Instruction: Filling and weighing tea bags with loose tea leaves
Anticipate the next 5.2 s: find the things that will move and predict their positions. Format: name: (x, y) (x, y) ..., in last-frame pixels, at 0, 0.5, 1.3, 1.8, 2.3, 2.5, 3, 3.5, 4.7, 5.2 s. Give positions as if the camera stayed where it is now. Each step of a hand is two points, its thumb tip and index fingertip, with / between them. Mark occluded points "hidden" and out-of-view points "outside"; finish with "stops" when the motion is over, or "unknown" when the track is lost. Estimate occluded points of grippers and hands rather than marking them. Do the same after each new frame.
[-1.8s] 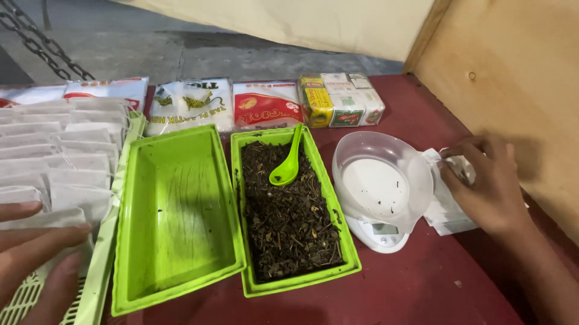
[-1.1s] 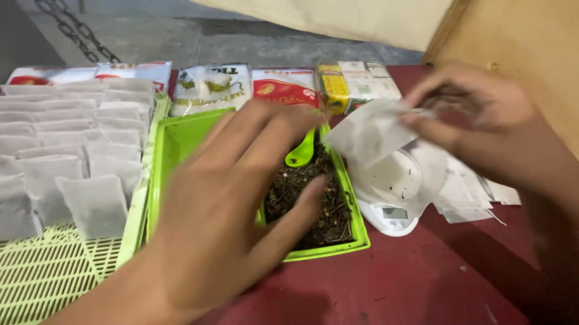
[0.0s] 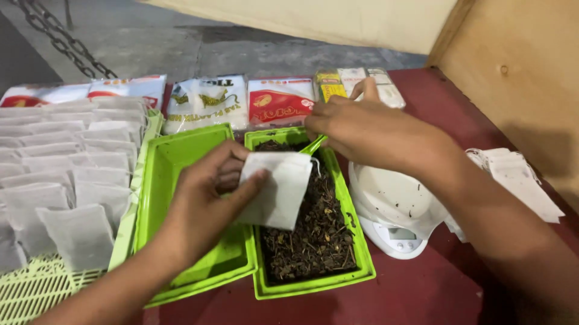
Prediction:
white drawstring tea bag: (275, 189) (249, 168) (227, 157) (245, 168) (236, 172) (234, 171) (243, 174) (244, 172) (262, 220) (257, 207)
green plastic spoon: (312, 147) (314, 168) (304, 191) (305, 197) (305, 156) (292, 134) (294, 154) (304, 160) (320, 146) (311, 141)
left hand: (266, 178)/(256, 177) (236, 146)/(227, 155) (222, 138)/(205, 146) (222, 144)/(245, 142) (229, 142)/(211, 171) (212, 141)/(239, 134) (225, 144)/(226, 170) (233, 150)/(246, 138) (275, 186)/(270, 203) (258, 167)/(249, 185)
right hand: (329, 137)/(320, 140) (335, 155)/(342, 151) (320, 181)/(312, 175) (317, 182)/(316, 184) (343, 142)/(305, 133) (330, 114)/(320, 115) (320, 148)/(316, 148) (323, 153)/(313, 148) (348, 124)/(356, 135) (345, 128)/(323, 119)

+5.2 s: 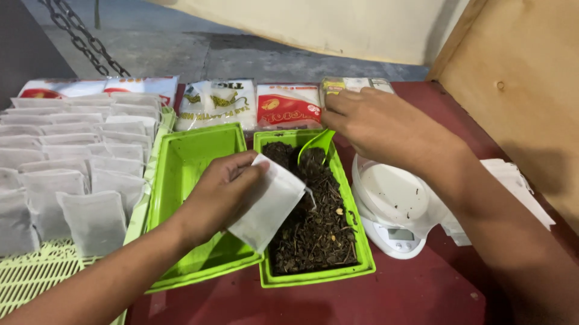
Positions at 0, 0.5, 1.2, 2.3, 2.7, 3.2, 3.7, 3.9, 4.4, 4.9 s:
white drawstring tea bag: (267, 203) (276, 207) (276, 214) (276, 217) (281, 196) (267, 172) (261, 170) (257, 174) (263, 178) (264, 172)
green plastic spoon: (319, 144) (328, 147) (318, 156) (318, 162) (308, 146) (283, 137) (309, 130) (310, 148) (315, 165) (312, 169)
left hand: (269, 166)/(260, 182) (283, 180)/(277, 191) (290, 196)/(278, 187) (292, 203)/(275, 192) (287, 187)/(280, 178) (270, 165)/(274, 141) (265, 160)/(263, 157) (266, 162)/(261, 160) (274, 166)/(259, 166) (258, 152)/(272, 147)
right hand: (351, 132)/(330, 124) (359, 133)/(346, 123) (352, 130)/(331, 126) (355, 143)/(336, 135) (357, 137)/(337, 133) (337, 119)/(329, 132) (346, 122)/(336, 117) (348, 140)/(325, 133) (334, 157)/(316, 152) (316, 157)/(325, 160)

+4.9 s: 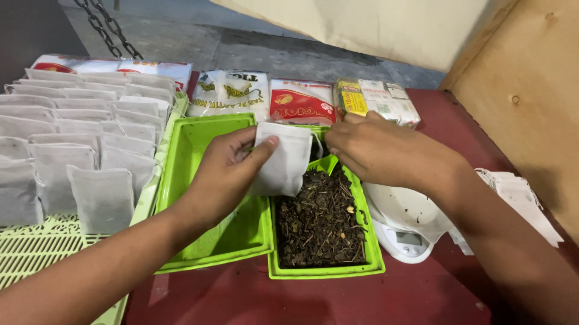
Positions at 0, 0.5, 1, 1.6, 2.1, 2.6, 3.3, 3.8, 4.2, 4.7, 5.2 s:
white drawstring tea bag: (280, 160) (287, 176) (293, 189) (299, 186) (297, 189) (300, 176) (291, 148) (276, 150) (279, 162) (278, 156) (253, 132)
green plastic spoon: (327, 163) (337, 151) (345, 140) (352, 135) (345, 143) (342, 132) (317, 109) (328, 137) (316, 140) (312, 135) (308, 135)
left hand: (277, 139)/(290, 136) (286, 154)/(286, 153) (304, 171)/(295, 170) (299, 154)/(289, 175) (298, 153)/(285, 177) (300, 155)/(302, 165) (294, 150)/(303, 127) (289, 152)/(263, 150) (286, 153)/(262, 146) (282, 145)/(271, 135) (256, 115)/(248, 113)
right hand: (332, 151)/(340, 155) (346, 144)/(350, 141) (360, 120)/(375, 131) (372, 117)/(386, 122) (357, 128)/(374, 133) (352, 120)/(369, 116) (347, 93)/(350, 93) (360, 128)/(361, 125) (354, 130)/(347, 133) (345, 153)/(311, 128) (353, 153)/(317, 128)

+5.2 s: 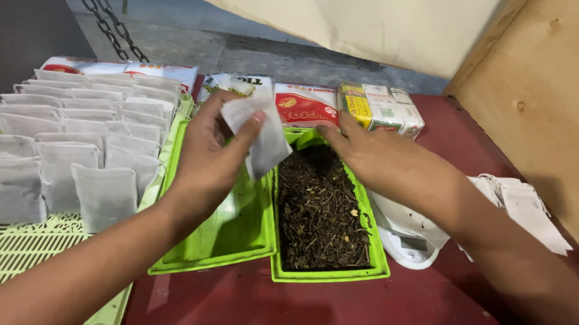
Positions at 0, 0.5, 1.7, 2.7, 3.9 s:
white drawstring tea bag: (258, 134) (239, 130) (252, 118) (252, 118) (304, 169)
green plastic spoon: (312, 137) (325, 173) (348, 163) (328, 154) (338, 146)
left hand: (261, 116)/(253, 115) (231, 107)/(226, 99) (243, 111)/(263, 113) (240, 109)/(260, 109) (302, 211)/(307, 137)
right hand: (357, 156)/(321, 130) (355, 171)/(324, 160) (400, 155)/(344, 156) (366, 147)/(349, 138) (349, 154)/(358, 160)

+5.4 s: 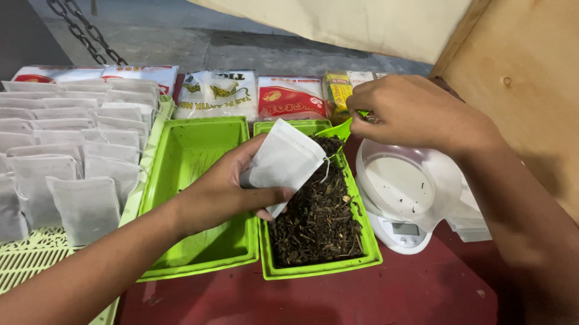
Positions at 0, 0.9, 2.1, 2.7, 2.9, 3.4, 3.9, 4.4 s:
white drawstring tea bag: (281, 165) (282, 165) (265, 145) (290, 178) (289, 178) (288, 180) (284, 178) (285, 185)
green plastic spoon: (338, 133) (331, 149) (325, 176) (347, 124) (343, 127) (333, 130) (332, 126) (335, 120)
left hand: (290, 195)/(296, 147) (293, 194)/(295, 141) (284, 169)/(274, 129) (295, 209)/(303, 162) (295, 211)/(304, 162) (297, 207)/(303, 168) (292, 175)/(299, 173) (287, 164)/(298, 178)
right hand: (356, 122)/(371, 124) (335, 148)/(338, 148) (337, 156)/(349, 159) (371, 106)/(380, 112) (361, 109)/(375, 114) (350, 115)/(360, 115) (351, 106)/(365, 111) (365, 104)/(377, 105)

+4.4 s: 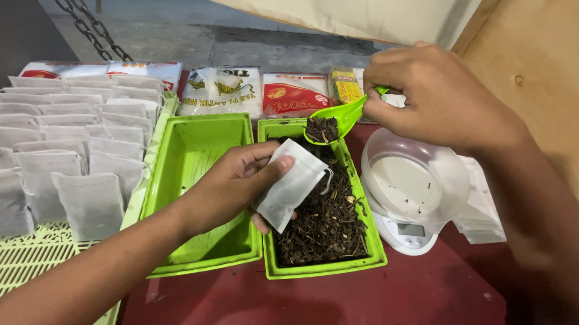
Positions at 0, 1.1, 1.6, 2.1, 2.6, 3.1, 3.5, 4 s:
white drawstring tea bag: (289, 183) (286, 179) (280, 146) (275, 142) (267, 141) (258, 145) (252, 134) (263, 149)
green plastic spoon: (341, 117) (327, 128) (302, 105) (346, 111) (311, 163) (338, 187) (334, 196) (358, 188)
left hand: (291, 162)/(302, 176) (280, 147)/(304, 169) (272, 142)/(289, 114) (273, 141)/(279, 134) (253, 126)/(264, 119) (246, 123)/(236, 131) (244, 118)/(230, 120) (272, 146)/(269, 138)
right hand: (372, 101)/(385, 102) (342, 118)/(351, 117) (330, 75)/(352, 94) (373, 89)/(406, 96) (344, 158)/(334, 154) (387, 201)/(365, 186) (385, 231)/(363, 211) (389, 230)/(384, 220)

